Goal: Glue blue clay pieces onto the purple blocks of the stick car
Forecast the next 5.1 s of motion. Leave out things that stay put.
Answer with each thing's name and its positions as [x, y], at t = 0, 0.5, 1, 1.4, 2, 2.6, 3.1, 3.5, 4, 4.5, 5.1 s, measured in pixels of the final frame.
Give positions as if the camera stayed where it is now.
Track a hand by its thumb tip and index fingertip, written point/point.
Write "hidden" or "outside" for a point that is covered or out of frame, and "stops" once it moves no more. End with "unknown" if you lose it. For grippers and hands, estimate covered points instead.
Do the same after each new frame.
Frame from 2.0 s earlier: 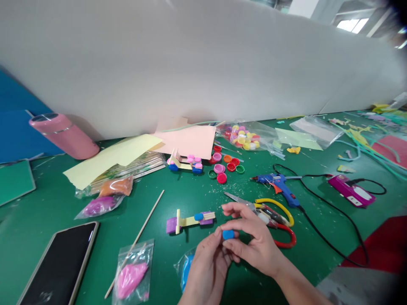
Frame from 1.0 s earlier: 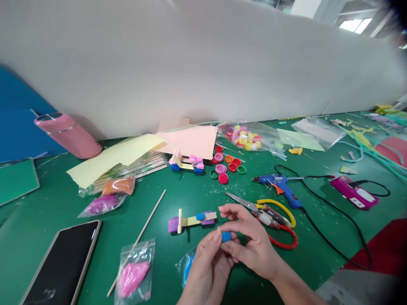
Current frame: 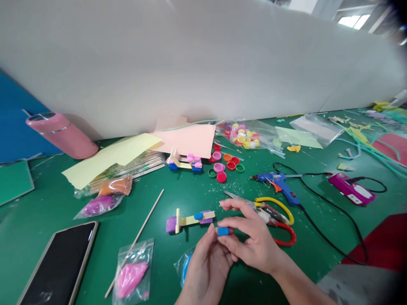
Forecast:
small blue clay piece: [223, 231] [227, 231] [229, 234] [228, 233] [235, 243] [235, 239] [231, 246] [206, 243] [205, 241] stops
blue hot glue gun: [275, 180] [275, 180] [275, 180] [275, 180] [275, 180] [278, 177] [260, 188] [251, 205] [236, 210] stops
left hand: [218, 226]/[226, 227] [224, 230]/[231, 238] [226, 234]/[233, 242] [228, 234]/[233, 239] [238, 240]/[241, 245] [238, 239]/[242, 241] [232, 250]/[237, 246] [205, 251]/[208, 243] [206, 244]/[208, 239] stops
right hand: [225, 237]/[218, 227] [232, 237]/[225, 225] [233, 240]/[225, 227] [233, 240]/[226, 229] [287, 193]/[289, 184] [285, 191]/[288, 187] [276, 210]/[272, 209] [265, 230]/[263, 231] [257, 237]/[251, 230] [255, 237]/[246, 221] [254, 235]/[246, 224]

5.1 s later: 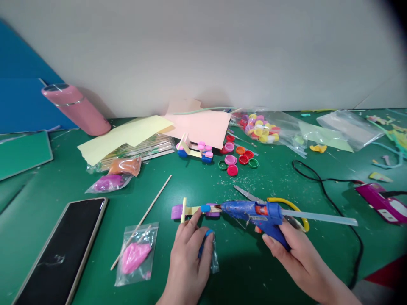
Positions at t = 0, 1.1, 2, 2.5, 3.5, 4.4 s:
blue hot glue gun: [258, 213] [254, 214] [256, 218] [265, 218] [259, 217] [266, 214]
right hand: [265, 237]/[256, 224] [262, 240]/[253, 223] [264, 243]/[256, 230] [272, 244]/[263, 232] [267, 241]/[259, 231] [272, 239]/[264, 222]

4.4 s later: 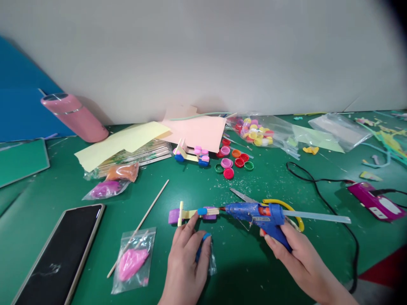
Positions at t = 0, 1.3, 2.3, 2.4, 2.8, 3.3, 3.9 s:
small blue clay piece: [207, 236] [207, 235] [207, 236] [207, 236] [213, 253] [234, 240] [230, 242]
blue hot glue gun: [259, 214] [250, 214] [262, 215] [264, 214] [298, 183] [299, 187] [292, 186]
left hand: [207, 240]/[210, 236] [207, 240]/[209, 237] [207, 240]/[209, 236] [207, 240]/[209, 236] [217, 256]/[220, 253] [235, 236]/[238, 243] [226, 242]/[234, 246]
right hand: [267, 240]/[260, 224] [260, 240]/[252, 219] [270, 238]/[262, 228] [269, 236]/[260, 224] [295, 204]/[289, 202] [293, 201]/[294, 187] [233, 249]/[223, 231]

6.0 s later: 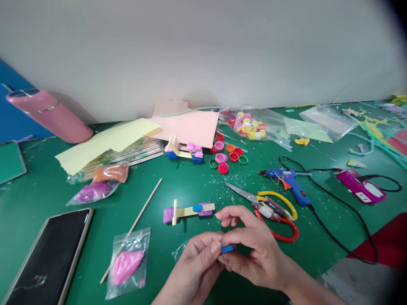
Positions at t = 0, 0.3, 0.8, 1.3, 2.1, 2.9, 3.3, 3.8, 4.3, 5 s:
small blue clay piece: [227, 249] [226, 246] [224, 233] [225, 237] [225, 236] [224, 228] [210, 206] [209, 207] [220, 221] [217, 239]
left hand: [222, 244]/[230, 248] [223, 239]/[230, 246] [223, 233]/[225, 251] [221, 231]/[226, 247] [224, 232]/[224, 247] [218, 230]/[224, 241] [221, 249]/[226, 241] [216, 244]/[220, 238] [219, 241]/[222, 228] [223, 239]/[225, 235]
right hand: [221, 260]/[215, 251] [227, 255]/[219, 244] [231, 239]/[221, 225] [228, 247]/[219, 231] [225, 248]/[217, 232] [228, 232]/[222, 223] [214, 211]/[209, 203] [212, 211]/[208, 204] [223, 228]/[219, 217] [218, 242]/[207, 233]

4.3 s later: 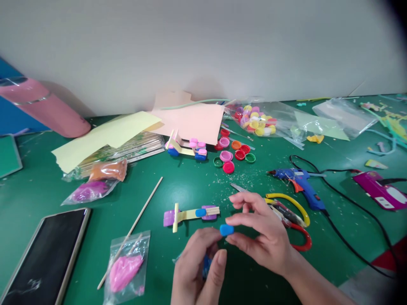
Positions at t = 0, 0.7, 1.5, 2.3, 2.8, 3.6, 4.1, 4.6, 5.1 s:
small blue clay piece: [226, 230] [222, 252] [221, 248] [223, 248] [224, 248] [220, 244] stops
left hand: [225, 254]/[228, 238] [230, 253]/[232, 247] [228, 249]/[230, 248] [228, 248]/[231, 252] [228, 247]/[232, 252] [227, 245]/[229, 247] stops
right hand: [229, 237]/[225, 225] [224, 254]/[211, 244] [222, 252]/[211, 244] [224, 254]/[215, 244] [224, 255]/[215, 242] stops

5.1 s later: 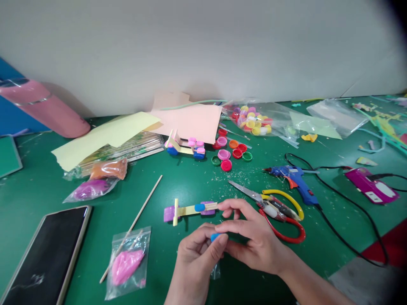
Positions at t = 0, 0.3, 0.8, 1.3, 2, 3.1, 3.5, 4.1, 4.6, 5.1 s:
small blue clay piece: [216, 237] [217, 236] [223, 235] [221, 235] [218, 237] [217, 234] [225, 233] stops
left hand: [227, 235]/[228, 238] [226, 235]/[230, 240] [218, 229]/[227, 245] [229, 236]/[229, 241] [229, 237]/[226, 238] [228, 233]/[226, 233] [224, 230]/[229, 245] [221, 231]/[228, 255] [219, 228]/[227, 246] [218, 229]/[227, 248]

